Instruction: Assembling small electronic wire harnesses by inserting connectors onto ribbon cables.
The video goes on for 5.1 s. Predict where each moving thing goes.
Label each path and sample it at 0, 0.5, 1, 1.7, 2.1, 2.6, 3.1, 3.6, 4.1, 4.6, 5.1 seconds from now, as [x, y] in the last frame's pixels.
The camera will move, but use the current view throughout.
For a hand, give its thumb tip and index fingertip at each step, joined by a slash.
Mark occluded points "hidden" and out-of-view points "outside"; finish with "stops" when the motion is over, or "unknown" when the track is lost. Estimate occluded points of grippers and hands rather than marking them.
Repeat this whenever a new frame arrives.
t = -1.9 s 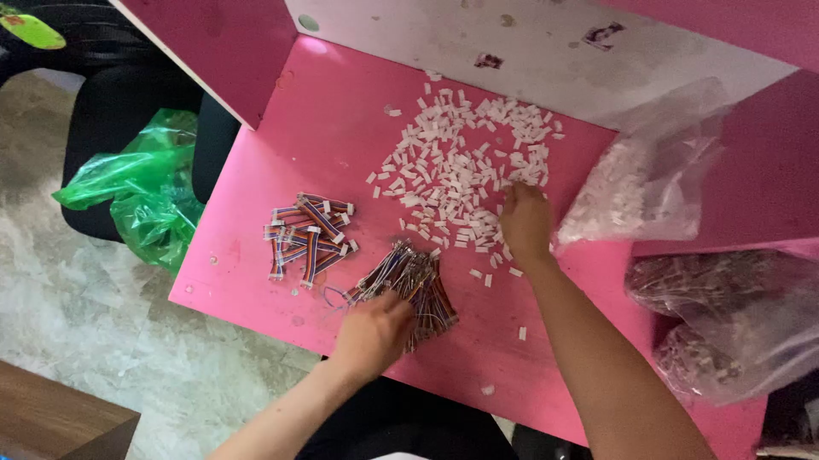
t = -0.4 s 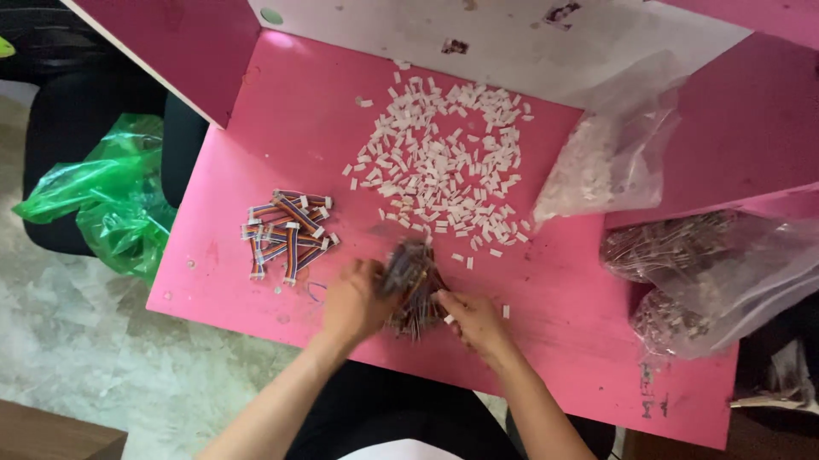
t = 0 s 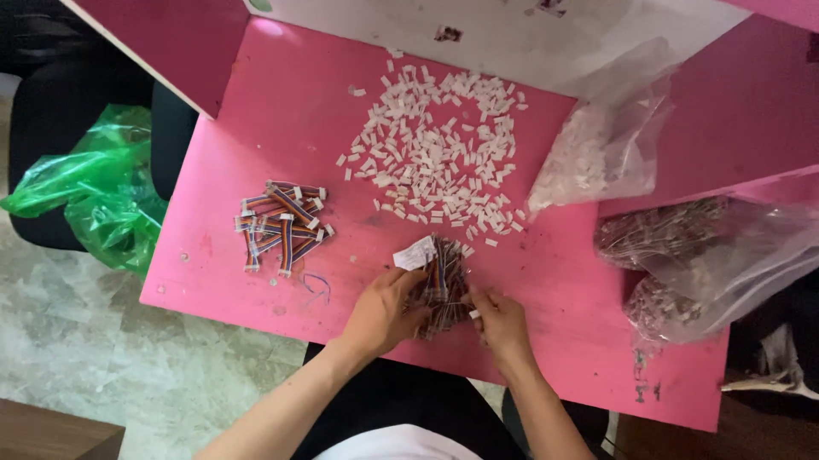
bundle of multicolored ribbon cables: [439, 289] [433, 288] [420, 287] stops
white paper label: [413, 254] [433, 250] [423, 256] [376, 241] [37, 322] hidden hidden hidden hidden hidden hidden
handful of white connectors: [475, 314] [463, 338] [483, 354] [457, 356] [460, 326] [486, 339] [490, 311] [485, 332] [483, 344] [491, 350] [497, 351]
multicolored ribbon cable: hidden hidden [457, 295] [430, 322] [410, 285] [413, 323] [413, 359] [428, 321] [425, 332] [422, 342] [416, 347]
left hand: [427, 317]/[422, 271] [433, 333]/[442, 280] [453, 293]/[468, 306] [377, 243]/[402, 250] [368, 303]/[385, 290] [412, 281]/[434, 281] [440, 326]/[450, 339] [429, 305]/[441, 316] [439, 333]/[449, 339] [434, 343]/[434, 354] [431, 343]/[434, 357]
right hand: [474, 292]/[463, 305] [453, 308]/[457, 330] [470, 327]/[451, 341] [448, 328]/[443, 348] [430, 323]/[424, 324] [453, 335]/[444, 334] [446, 305]/[439, 299] [479, 301]/[448, 282] [463, 331]/[448, 312] [465, 340]/[447, 324] [470, 341]/[452, 328]

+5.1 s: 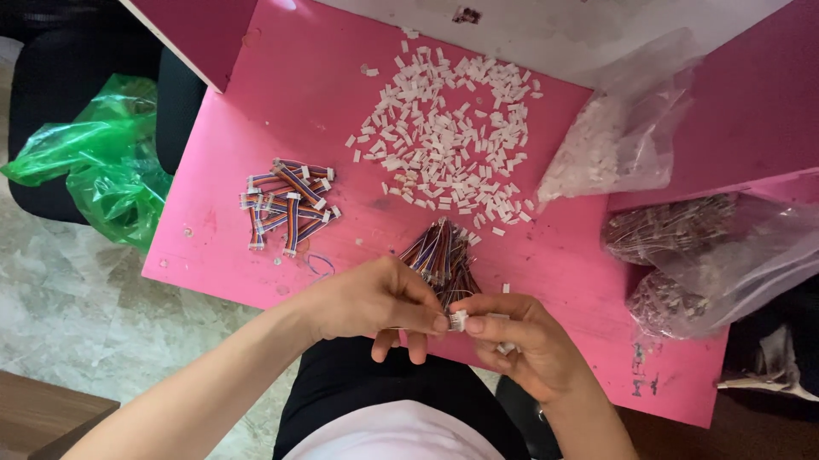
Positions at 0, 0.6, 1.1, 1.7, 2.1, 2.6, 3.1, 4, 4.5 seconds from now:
handful of white connectors: [503, 336] [496, 323] [489, 321] [487, 317] [479, 313] [476, 311] [474, 308] hidden hidden
multicolored ribbon cable: [422, 328] [421, 329] [429, 318] [436, 312] [431, 310] [432, 309] [430, 308] [313, 186] [313, 186]
left hand: [440, 325]/[441, 339] [436, 327]/[429, 339] [436, 319]/[428, 327] [432, 316]/[422, 314] [430, 304]/[423, 306] [427, 306]/[422, 307] [429, 303]/[419, 301] [436, 268]/[428, 263] [448, 284]/[434, 271]
right hand: [476, 325]/[459, 312] [467, 330]/[452, 313] [449, 321]/[445, 305] [456, 318]/[453, 304] [451, 308]/[446, 300] [445, 313]/[440, 301] [448, 308]/[442, 297] [457, 275]/[449, 285] [453, 248]/[462, 263]

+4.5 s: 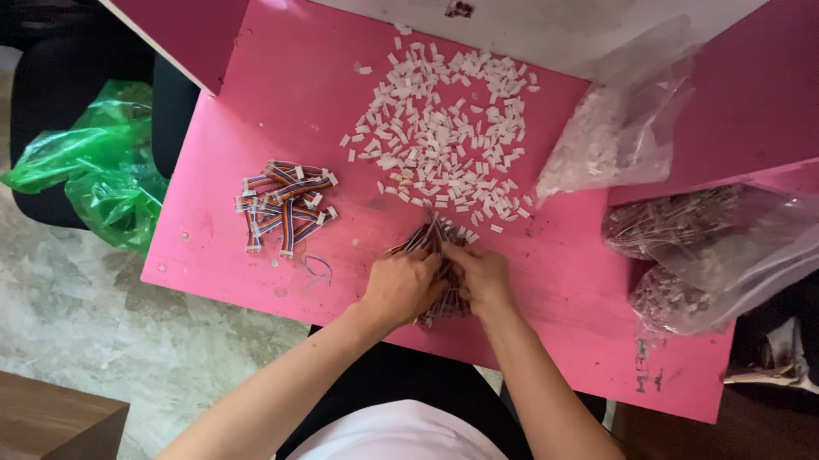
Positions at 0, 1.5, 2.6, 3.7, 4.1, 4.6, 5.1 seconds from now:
handful of white connectors: hidden hidden [512, 350] [513, 353] [511, 351] [498, 324] [500, 325]
multicolored ribbon cable: [438, 243] [446, 329] [438, 331] [413, 346] [404, 343] [429, 323] [429, 318]
left hand: [445, 282]/[431, 270] [465, 295]/[482, 304] [464, 324]/[469, 342] [456, 332]/[450, 351] [449, 327]/[447, 345] [442, 325]/[428, 337] [438, 325]/[436, 325]
right hand: [450, 246]/[459, 261] [495, 298]/[478, 306] [491, 321]/[472, 308] [494, 327]/[470, 309] [484, 321]/[463, 304] [462, 326]/[459, 311] [464, 324]/[462, 310]

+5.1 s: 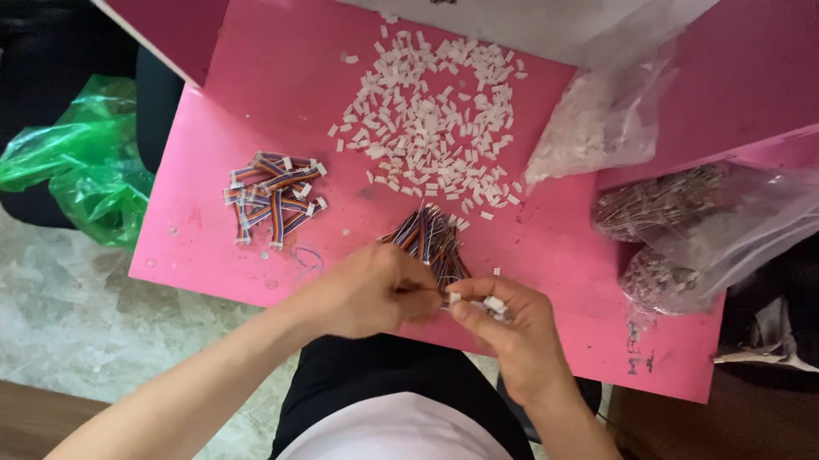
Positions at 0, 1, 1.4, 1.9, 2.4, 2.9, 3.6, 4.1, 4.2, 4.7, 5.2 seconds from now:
handful of white connectors: [494, 307] hidden hidden hidden hidden [493, 312] [495, 320] [501, 340] [501, 344] stops
multicolored ribbon cable: [422, 295] [290, 218] stops
multicolored ribbon cable: hidden [425, 241] [437, 252] [443, 299] [439, 302] [436, 291] [437, 326] [437, 327] [411, 336] [403, 329] [401, 328]
left hand: [432, 306]/[430, 307] [386, 253]/[383, 242] [438, 278]/[452, 285] [450, 266]/[466, 275] [456, 288]/[464, 297] [442, 288]/[455, 297] [451, 329]/[459, 337] [453, 326]/[459, 338] [441, 326]/[447, 339] [431, 325]/[435, 335] [428, 323]/[431, 335]
right hand: [459, 307]/[456, 293] [437, 267]/[436, 285] [447, 288]/[452, 296] [491, 310]/[472, 293] [477, 275]/[457, 277] [505, 280]/[468, 270] [477, 306]/[459, 288] [477, 319]/[457, 301] [477, 317]/[461, 304] [476, 318]/[458, 305] [471, 321]/[457, 308]

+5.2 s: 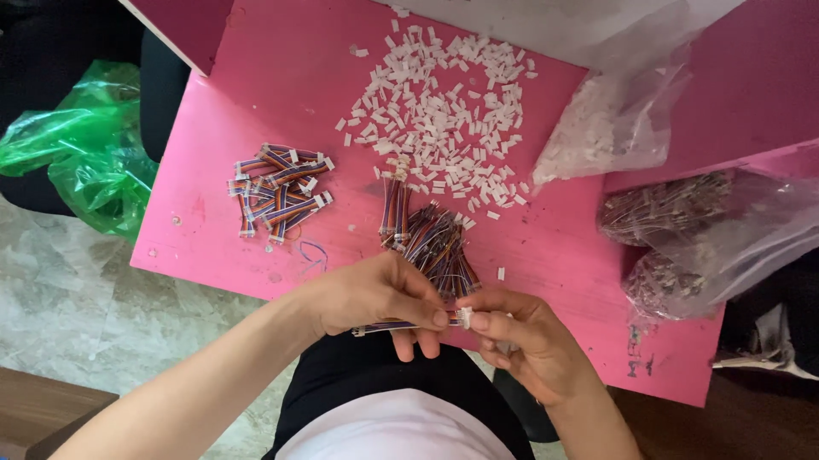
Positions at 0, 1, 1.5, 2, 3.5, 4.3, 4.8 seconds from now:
handful of white connectors: [504, 344] [497, 315] [490, 306] [485, 311] [484, 300] [473, 320] [470, 313]
multicolored ribbon cable: [409, 325] [430, 306] [424, 296] [429, 299] [434, 278] [319, 200] [314, 175]
left hand: [439, 320]/[441, 332] [442, 315]/[434, 329] [438, 306]/[431, 312] [428, 305]/[421, 309] [431, 292]/[434, 276] [330, 207]/[330, 198] [401, 231]/[390, 231]
right hand: [480, 319]/[465, 306] [458, 313]/[454, 301] [458, 304]/[453, 292] [452, 308]/[448, 297] [460, 290]/[455, 276] [466, 282]/[450, 291] [460, 275]/[443, 280]

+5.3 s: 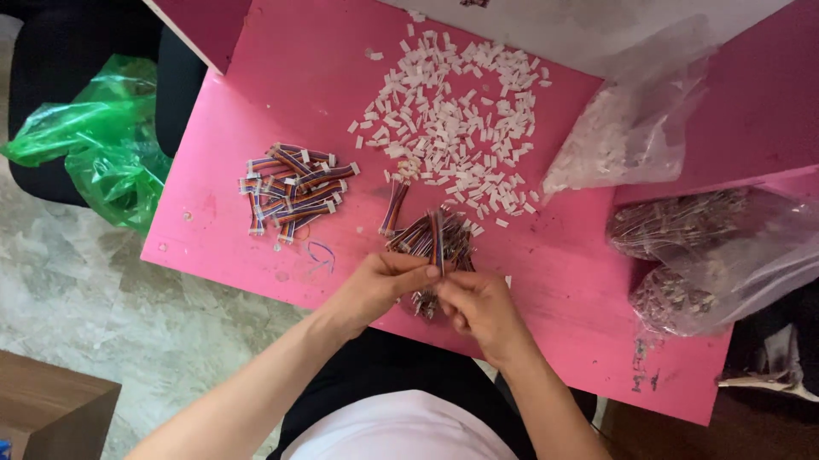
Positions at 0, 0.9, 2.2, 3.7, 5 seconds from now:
handful of white connectors: hidden hidden [510, 350] [504, 349] [493, 321]
multicolored ribbon cable: [438, 243] [451, 332] [418, 336] [411, 332] [430, 309]
left hand: [429, 271]/[440, 265] [469, 305]/[483, 313] [451, 327]/[452, 344] [445, 329]/[440, 342] [434, 314]/[431, 313]
right hand: [441, 284]/[442, 302] [491, 280]/[468, 279] [490, 322]/[471, 311] [481, 323]/[466, 313] [461, 318]/[455, 306]

